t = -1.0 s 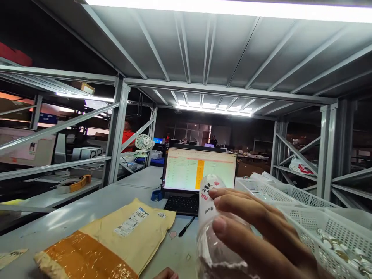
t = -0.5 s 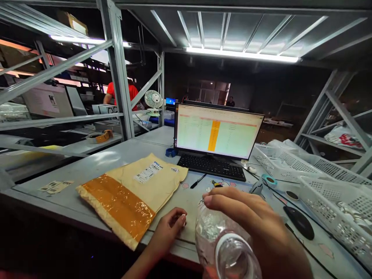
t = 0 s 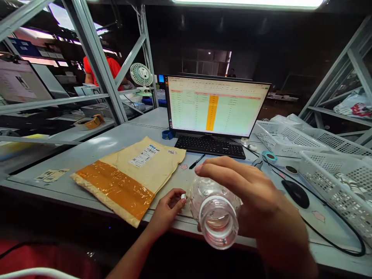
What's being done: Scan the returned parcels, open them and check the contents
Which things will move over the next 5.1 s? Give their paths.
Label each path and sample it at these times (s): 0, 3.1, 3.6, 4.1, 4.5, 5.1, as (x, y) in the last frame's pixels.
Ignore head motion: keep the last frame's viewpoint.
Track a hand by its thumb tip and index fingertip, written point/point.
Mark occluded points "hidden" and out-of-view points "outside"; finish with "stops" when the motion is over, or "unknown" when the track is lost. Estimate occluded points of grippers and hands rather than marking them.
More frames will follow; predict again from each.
clear plastic water bottle: (213, 208) hidden hidden hidden (215, 263) (213, 261)
white bottle cap: (184, 198) hidden hidden hidden (187, 244) (197, 238)

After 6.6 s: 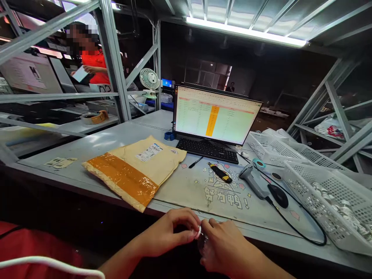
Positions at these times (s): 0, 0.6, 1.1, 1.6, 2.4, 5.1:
clear plastic water bottle: (203, 243) (203, 248) (204, 251) (221, 228) (251, 187) (250, 138)
white bottle cap: (199, 232) (196, 236) (197, 239) (212, 256) (268, 165) hidden
left hand: (197, 235)/(200, 233) (194, 241)/(192, 240) (198, 245)/(191, 250) (205, 245)/(217, 237) (171, 162)/(195, 158) (190, 188)/(187, 192)
right hand: (204, 260)/(203, 235) (203, 266)/(202, 243) (202, 260)/(204, 247) unknown

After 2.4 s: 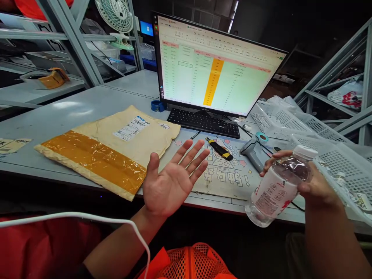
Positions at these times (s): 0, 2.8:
clear plastic water bottle: (278, 188) (258, 109)
left hand: (154, 148)/(191, 141) (186, 172)/(183, 175)
right hand: (297, 186)/(276, 155) (255, 114)/(254, 115)

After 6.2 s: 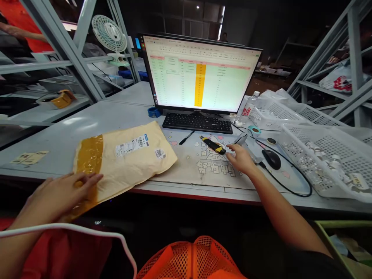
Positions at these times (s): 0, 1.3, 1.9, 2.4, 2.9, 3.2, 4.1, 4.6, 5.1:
yellow padded mailer with tape and shipping label: (122, 163) (171, 181) (173, 173) (178, 174) (161, 178) (122, 175) (108, 166) (100, 171) (78, 137)
gray barcode scanner: (251, 147) (251, 147) (242, 143) (231, 150) (240, 141) (245, 146) (250, 150) stops
yellow and black utility knife: (213, 145) (213, 145) (213, 145) (213, 145) (213, 145) (213, 145) (213, 145) (205, 142) (221, 122)
left hand: (99, 178)/(99, 177) (176, 173)/(180, 174) (206, 204)/(210, 181) (205, 200)/(215, 183) (163, 207)/(186, 183) (120, 202)/(136, 177) (121, 189)/(120, 171) (149, 185)/(151, 168) (48, 150)/(56, 151)
right hand: (227, 153)/(225, 147) (219, 153)/(220, 144) (240, 151)/(246, 146) (234, 162)/(235, 157) (239, 149)/(240, 148) (243, 154)/(247, 148) (219, 133)/(215, 129) (206, 142)/(209, 136) (211, 125)/(213, 122)

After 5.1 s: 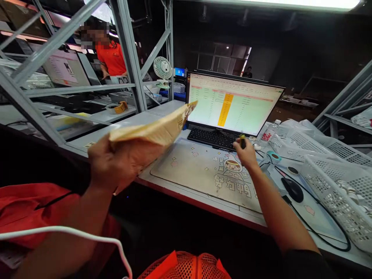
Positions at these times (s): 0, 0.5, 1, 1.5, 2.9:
yellow padded mailer with tape and shipping label: (154, 136) (196, 157) (201, 159) (164, 153) (151, 162)
yellow and black utility knife: (243, 142) (265, 129) (215, 138) (264, 147) (242, 212)
left hand: (138, 140)/(138, 142) (167, 126)/(163, 126) (183, 121)/(181, 127) (115, 113)/(120, 122) (143, 107)/(142, 106)
right hand: (233, 143)/(235, 141) (246, 124)/(252, 126) (199, 142)/(214, 140) (254, 146)/(261, 150) (160, 214)/(162, 212)

